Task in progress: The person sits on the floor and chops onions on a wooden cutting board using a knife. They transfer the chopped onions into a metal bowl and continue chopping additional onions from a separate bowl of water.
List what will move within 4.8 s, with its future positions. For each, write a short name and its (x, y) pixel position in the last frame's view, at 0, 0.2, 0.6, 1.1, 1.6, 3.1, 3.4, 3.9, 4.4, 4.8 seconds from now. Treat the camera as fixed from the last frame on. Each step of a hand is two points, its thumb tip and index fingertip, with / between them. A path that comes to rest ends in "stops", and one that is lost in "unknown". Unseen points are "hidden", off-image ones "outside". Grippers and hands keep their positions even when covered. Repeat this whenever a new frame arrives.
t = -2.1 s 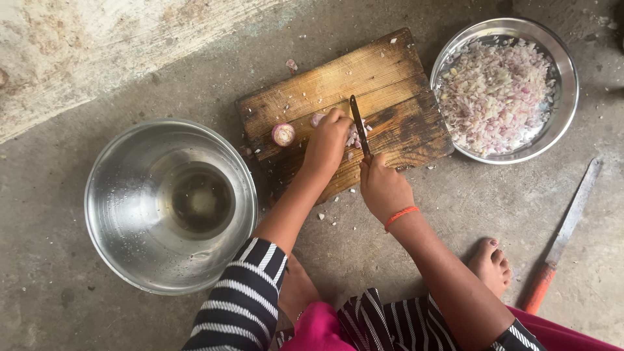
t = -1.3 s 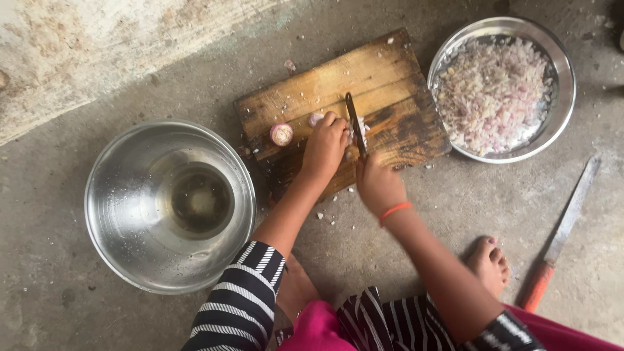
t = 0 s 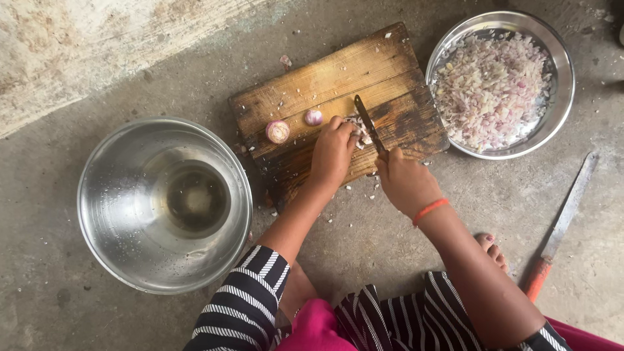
small dark-bladed knife: (370, 127) (369, 128) (371, 125) (364, 120) (365, 123) (341, 148) (374, 126) (358, 160) (337, 136) (332, 142)
chopped red onion pieces: (358, 134) (358, 131) (358, 131) (355, 128) (359, 132) (370, 123) stops
small purple onion half: (313, 117) (313, 117) (313, 117) (313, 117) (313, 117) (325, 136) (338, 140) (319, 137) (331, 151) (328, 151)
left hand: (357, 138)/(355, 131) (363, 137)/(359, 131) (357, 138)/(355, 134) (358, 143)/(358, 136) (361, 134)/(357, 133) (329, 145)/(323, 129) (345, 145)/(326, 128) (319, 145)/(316, 129) (333, 157)/(327, 153) (328, 157)/(328, 153)
right hand: (380, 161)/(394, 164) (376, 167)/(392, 169) (377, 159)/(388, 167) (367, 157)/(381, 159) (369, 159)/(384, 162) (353, 182)/(366, 183) (377, 162)/(389, 165) (363, 193)/(374, 200) (345, 172)/(359, 174) (342, 178)/(356, 180)

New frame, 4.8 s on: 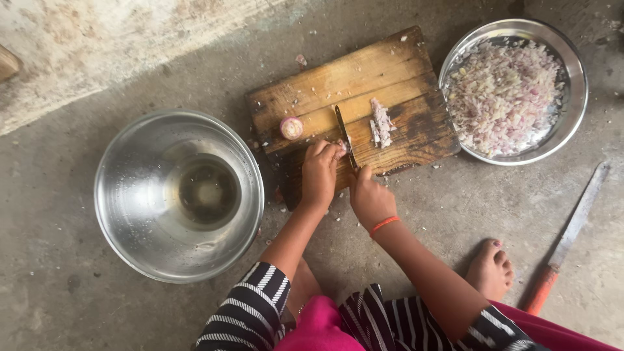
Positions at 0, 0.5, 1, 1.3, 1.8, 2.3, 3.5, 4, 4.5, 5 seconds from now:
small dark-bladed knife: (346, 138) (345, 133) (346, 133) (344, 138) (345, 136) (342, 139) (370, 129) (405, 116) (385, 113) (384, 107)
small purple onion half: (341, 147) (343, 150) (343, 147) (342, 151) (342, 149) (342, 152) (367, 140) (361, 151) (359, 152) (355, 144)
left hand: (341, 153)/(341, 149) (341, 153)/(340, 149) (337, 154)/(339, 150) (339, 152)/(338, 150) (339, 151)/(338, 149) (342, 151)/(338, 150) (359, 119)/(374, 127) (369, 132)/(369, 128) (345, 159)/(362, 139) (344, 153)/(355, 142)
right hand: (354, 175)/(368, 178) (350, 170)/(364, 173) (351, 170)/(364, 175) (347, 177)/(362, 177) (350, 177)/(363, 176) (349, 174)/(363, 174) (394, 144)/(388, 167) (406, 146)/(400, 163) (369, 169)/(387, 162) (373, 154)/(383, 155)

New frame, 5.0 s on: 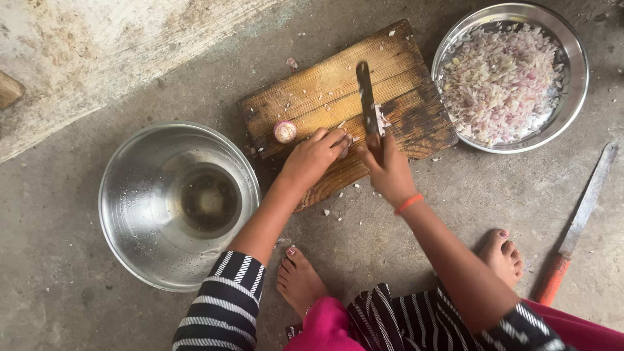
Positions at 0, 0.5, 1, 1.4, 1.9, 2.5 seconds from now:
small dark-bladed knife: (369, 105) (354, 144) (348, 139) (345, 139) (342, 133) (342, 135)
small purple onion half: (344, 144) (343, 138) (340, 137) (337, 137) stops
left hand: (333, 154)/(343, 142) (336, 152)/(339, 135) (339, 147)/(339, 134) (334, 145)/(337, 137) (334, 145)/(335, 136) (329, 142)/(329, 136)
right hand: (362, 153)/(372, 153) (355, 179)/(368, 180) (353, 171)/(367, 169) (351, 172)/(364, 171) stops

